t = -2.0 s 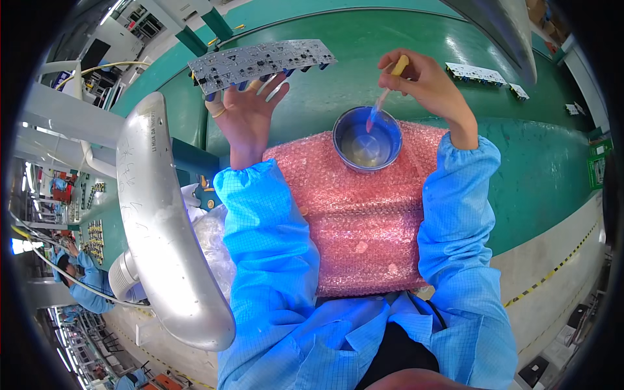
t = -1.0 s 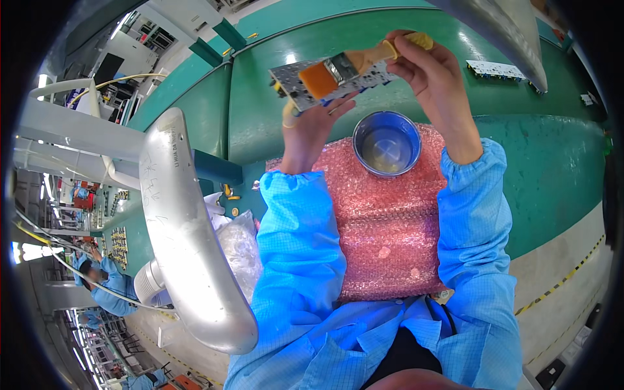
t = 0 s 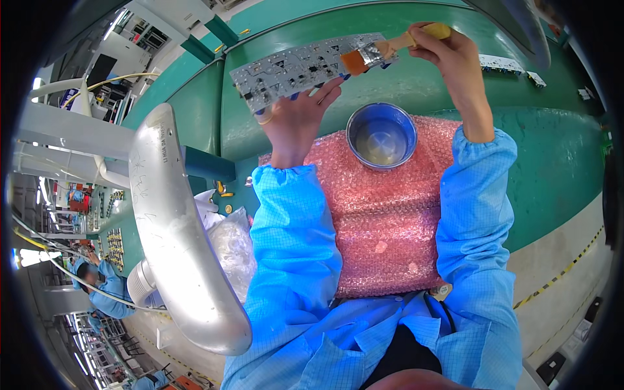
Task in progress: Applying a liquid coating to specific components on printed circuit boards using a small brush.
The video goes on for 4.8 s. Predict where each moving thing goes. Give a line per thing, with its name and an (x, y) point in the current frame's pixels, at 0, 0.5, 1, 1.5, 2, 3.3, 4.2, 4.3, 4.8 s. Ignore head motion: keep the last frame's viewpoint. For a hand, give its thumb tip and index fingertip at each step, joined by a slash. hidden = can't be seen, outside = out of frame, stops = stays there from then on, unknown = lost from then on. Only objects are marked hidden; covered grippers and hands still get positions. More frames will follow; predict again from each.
long white circuit board: (310, 67) (320, 70) (344, 81) (306, 75) (293, 60) (304, 66) (322, 68) (322, 70) (306, 62)
small brush with yellow handle: (392, 46) (412, 30) (351, 47) (423, 38) (407, 46) (366, 60) (356, 54) (350, 57) (349, 78)
left hand: (252, 90)/(292, 56) (267, 88)/(303, 60) (300, 86)/(335, 63) (257, 89)/(291, 57) (235, 93)/(269, 58) (272, 81)/(300, 57) (281, 77)/(305, 62) (284, 77)/(309, 62) (275, 80)/(292, 65)
right hand: (425, 30)/(416, 23) (447, 27)/(438, 19) (395, 34)/(378, 22) (442, 30)/(438, 26) (419, 55)/(411, 43) (382, 67)/(372, 52) (377, 69)/(367, 49) (372, 73)/(362, 54) (378, 84)/(367, 70)

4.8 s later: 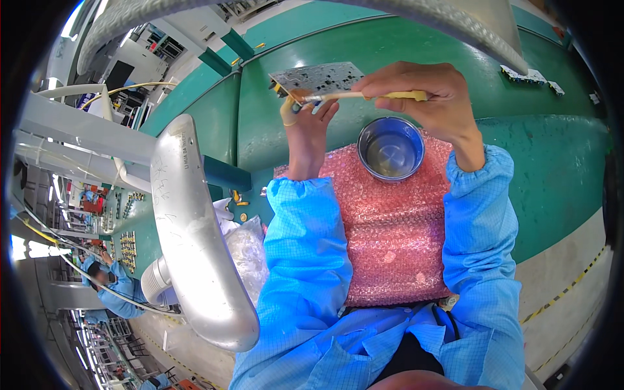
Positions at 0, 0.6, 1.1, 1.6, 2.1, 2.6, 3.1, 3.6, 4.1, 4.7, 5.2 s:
long white circuit board: (318, 80) (322, 83) (317, 78) (355, 81) (351, 95) (432, 80) stops
small brush with yellow handle: (357, 96) (373, 73) (417, 55) (415, 64) (448, 48) (468, 51) (434, 69) (420, 82) (415, 82) (394, 85) (416, 95)
left hand: (290, 96)/(306, 82) (282, 100)/(307, 76) (238, 118)/(281, 73) (241, 117)/(291, 74) (263, 105)/(290, 98) (329, 84)/(331, 85) (304, 117)/(308, 113) (292, 127)/(294, 121) (291, 128)/(290, 121) (238, 154)/(248, 133) (252, 134)/(266, 113)
right hand: (383, 100)/(372, 87) (403, 52)/(391, 49) (450, 42)/(443, 42) (455, 42)/(447, 41) (462, 42)/(458, 44) (479, 45)/(474, 44) (449, 58)/(444, 51) (432, 67)/(427, 58) (427, 63)/(423, 57) (404, 70)/(400, 68) (424, 85)/(420, 80)

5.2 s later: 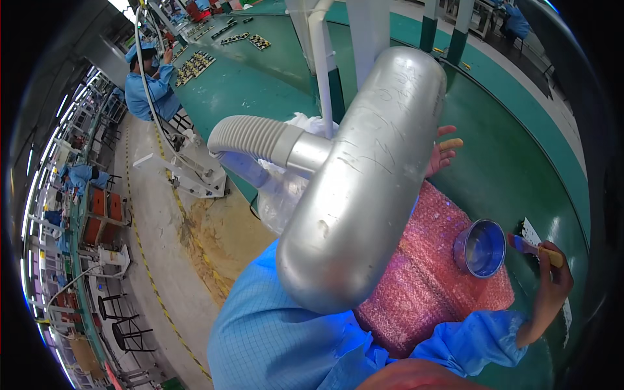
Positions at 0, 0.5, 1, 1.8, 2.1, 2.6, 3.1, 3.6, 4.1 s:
left hand: (428, 125)/(450, 125) (427, 125)/(455, 128) (428, 126)/(451, 125) (425, 130)/(434, 135) (426, 127)/(438, 131) (423, 127)/(435, 132) (424, 128)/(434, 130) stops

